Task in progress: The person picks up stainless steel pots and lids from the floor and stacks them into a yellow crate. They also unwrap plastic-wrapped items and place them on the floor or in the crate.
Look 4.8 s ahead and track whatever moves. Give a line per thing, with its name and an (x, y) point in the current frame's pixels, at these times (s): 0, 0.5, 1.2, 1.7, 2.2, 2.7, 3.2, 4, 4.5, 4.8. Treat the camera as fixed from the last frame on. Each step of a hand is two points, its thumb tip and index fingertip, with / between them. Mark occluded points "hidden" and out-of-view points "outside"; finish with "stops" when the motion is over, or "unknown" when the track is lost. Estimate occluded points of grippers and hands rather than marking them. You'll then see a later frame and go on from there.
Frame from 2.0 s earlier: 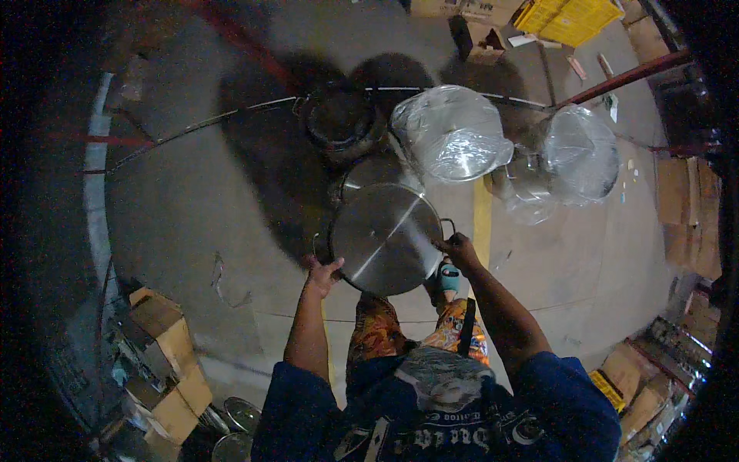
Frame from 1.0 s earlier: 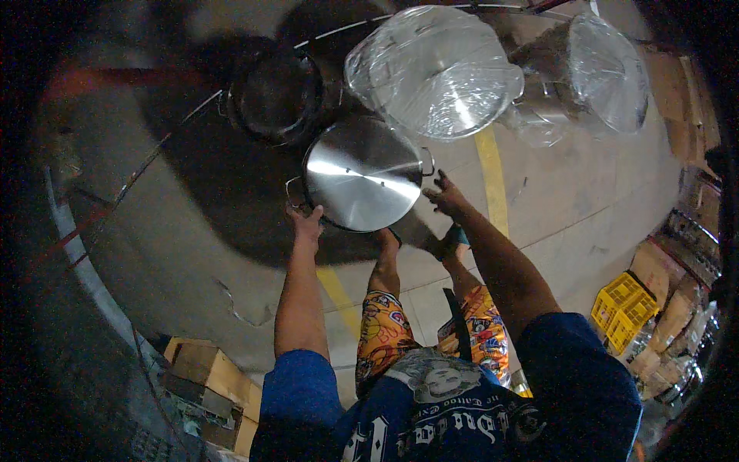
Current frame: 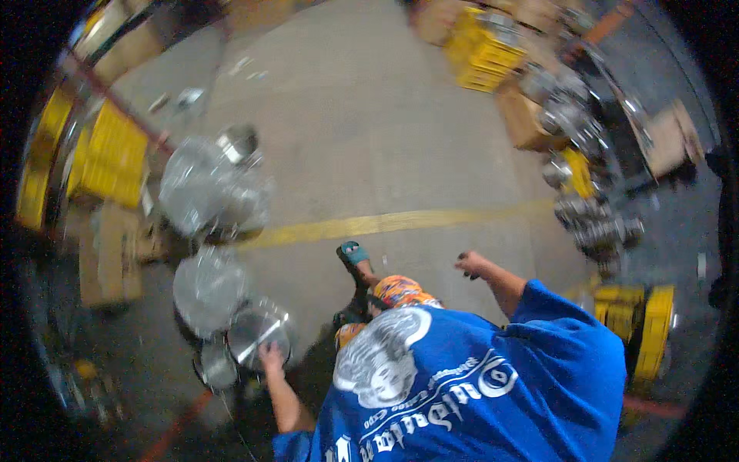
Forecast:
wide steel pot with two handles: (558, 171) (558, 171) (558, 171) (558, 171) (558, 171) (558, 171) (558, 171) (558, 169) (582, 168) (598, 157)
left hand: (277, 344)/(270, 339) (329, 311)/(326, 310) (474, 245)/(465, 238) (529, 191)/(522, 187) (552, 178)/(548, 179) (549, 153)/(544, 154) (550, 165)/(545, 158) (549, 156)/(543, 151) (575, 154)/(569, 148) (595, 146)/(587, 137)
right hand: (453, 266)/(458, 263) (493, 311)/(493, 311) (540, 302)/(536, 303) (573, 290)/(571, 294) (580, 199)/(578, 203) (581, 220)/(581, 227) (571, 188)/(568, 191) (571, 182)/(569, 187) (597, 186)/(594, 190) (607, 173)/(604, 179)

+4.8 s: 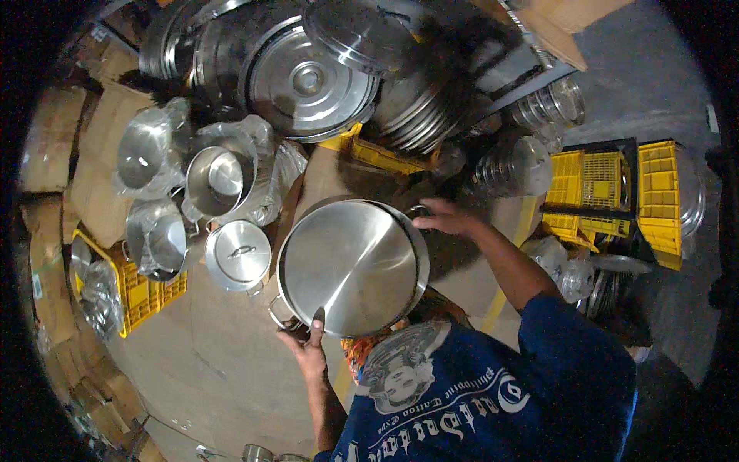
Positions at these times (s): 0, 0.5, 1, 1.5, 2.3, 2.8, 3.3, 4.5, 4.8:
wide steel pot with two handles: (352, 268) (304, 392) outside outside outside outside outside outside outside
left hand: (316, 322)/(288, 318) (306, 431)/(295, 426) outside outside outside outside outside outside outside
right hand: (412, 224)/(420, 205) (319, 322)/(307, 296) (226, 459)/(221, 446) outside outside outside outside outside outside

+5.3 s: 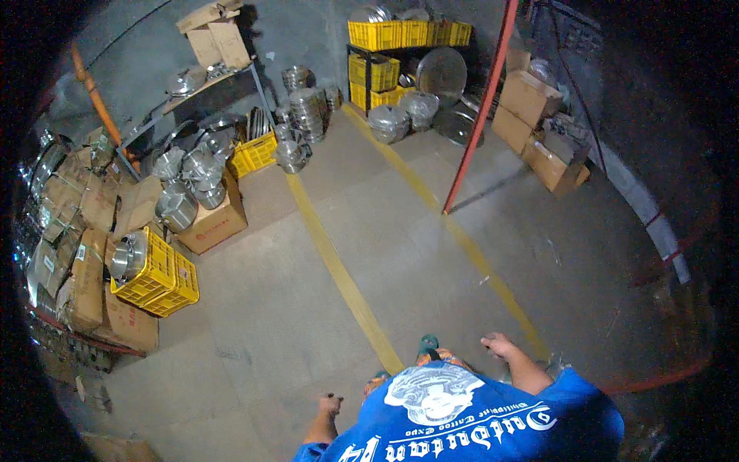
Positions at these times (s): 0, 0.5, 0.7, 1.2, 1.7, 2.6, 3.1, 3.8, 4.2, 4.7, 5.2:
left hand: (343, 399)/(334, 396) (328, 388)/(317, 388) (318, 366)/(309, 367) (327, 388)/(325, 393) (303, 374)/(297, 377) (268, 395)/(267, 399) (235, 370)/(234, 373) (158, 298)/(162, 306) (136, 274)/(142, 278) (135, 278)/(137, 278) (137, 285)/(140, 288)
right hand: (482, 341)/(487, 338) (466, 337)/(474, 339) (454, 299)/(459, 305) (423, 280)/(427, 280) (426, 307)/(432, 306) (340, 283)/(346, 284) (307, 265)/(311, 269) (230, 239)/(234, 242) (185, 232)/(191, 233) (163, 227)/(168, 228) (131, 243)/(134, 245)

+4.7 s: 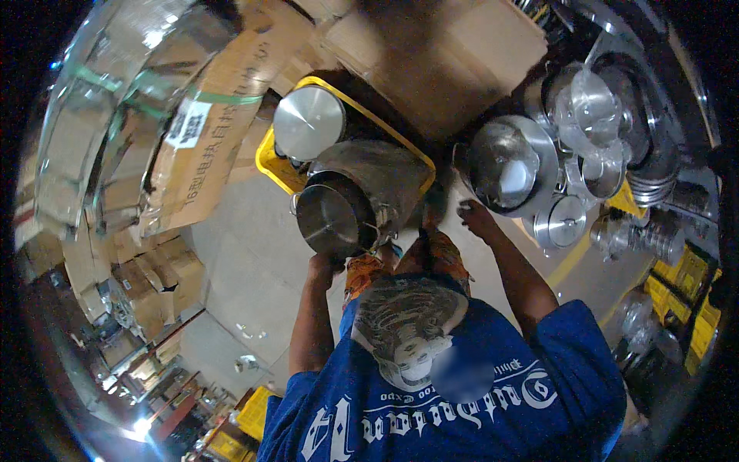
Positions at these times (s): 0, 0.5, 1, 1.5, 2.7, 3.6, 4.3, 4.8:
small steel pot: (335, 215) (332, 219) (334, 219) (338, 221) (327, 197) (346, 209) (359, 183) (404, 40)
plastic-wrapped steel pot: (375, 179) (366, 172) (364, 178) (367, 174) (377, 195) (341, 170) (369, 199) (420, 97)
large steel lid: hidden hidden hidden hidden hidden hidden (322, 195) (350, 176)
left hand: (334, 250)/(339, 253) (331, 259)/(333, 261) (335, 258)/(339, 258) (333, 253)/(336, 252) (368, 231)/(331, 203) (376, 281)/(361, 258) (370, 274)/(348, 249) (329, 179)/(311, 165)
right hand: (457, 212)/(460, 205) (372, 187)/(375, 175) (386, 174)/(391, 166) (400, 196)/(409, 182) (413, 161)/(414, 156) (412, 179)/(411, 164) (434, 172)/(436, 173) (453, 80)/(453, 85)

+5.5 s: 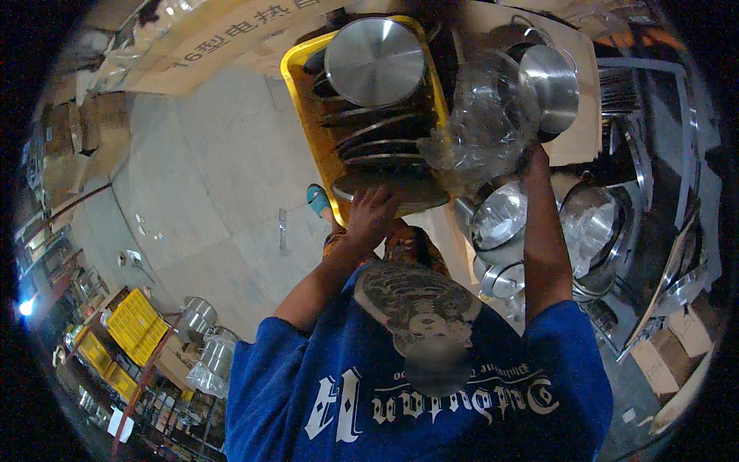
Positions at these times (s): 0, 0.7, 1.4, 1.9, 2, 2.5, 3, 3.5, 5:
yellow crate stack holding steel lids: (369, 125) (369, 125) (381, 124) (355, 142) (352, 144) (348, 151) (336, 186) (336, 180) (338, 179)
large steel lid: (390, 191) (393, 193) (394, 184) (346, 197) (338, 197) (323, 196) (293, 204) (295, 205) (303, 207)
left hand: (392, 210)/(400, 195) (392, 220)/(385, 194) (347, 188)/(344, 177) (304, 176)/(299, 166) (294, 171)/(291, 163) (272, 178)/(269, 166) (257, 168)/(262, 154) (257, 169)/(259, 155) (263, 179)/(266, 166)
right hand: (532, 134)/(521, 133) (458, 196)/(460, 193) (454, 193)/(451, 189) (394, 222)/(399, 220) (377, 229)/(384, 231) (359, 237)/(368, 239) (303, 254)/(308, 257) (312, 254)/(316, 258) (319, 255)/(322, 259)

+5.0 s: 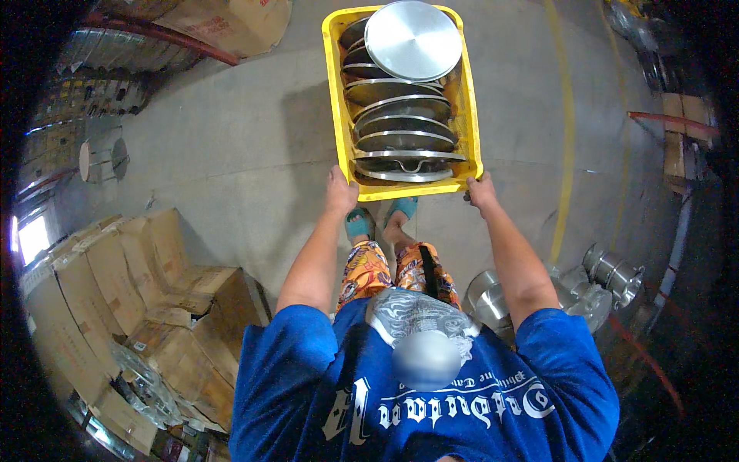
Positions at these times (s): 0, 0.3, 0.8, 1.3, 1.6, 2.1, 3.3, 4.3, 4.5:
yellow crate stack holding steel lids: (401, 104) (405, 90) (405, 91) (397, 85) (382, 84) (393, 87) (260, 192) (212, 261) (216, 265)
large steel lid: (409, 156) (411, 145) (413, 143) (386, 132) (361, 123) (366, 129) (264, 240) (242, 292) (246, 292)
left hand: (352, 181)/(341, 170) (354, 171)/(343, 157) (360, 162)/(349, 151) (326, 131)/(320, 113) (302, 123)/(287, 116) (374, 176)/(359, 178) (285, 271)/(276, 273) (256, 312)/(247, 311) (255, 316)/(251, 312)
right hand: (469, 176)/(476, 177) (472, 169)/(477, 172) (469, 171)/(472, 169) (435, 182)/(437, 181) (432, 189)/(436, 191) (499, 30)/(508, 36) (288, 108)/(312, 89) (230, 151)/(216, 114) (240, 283)/(236, 246)

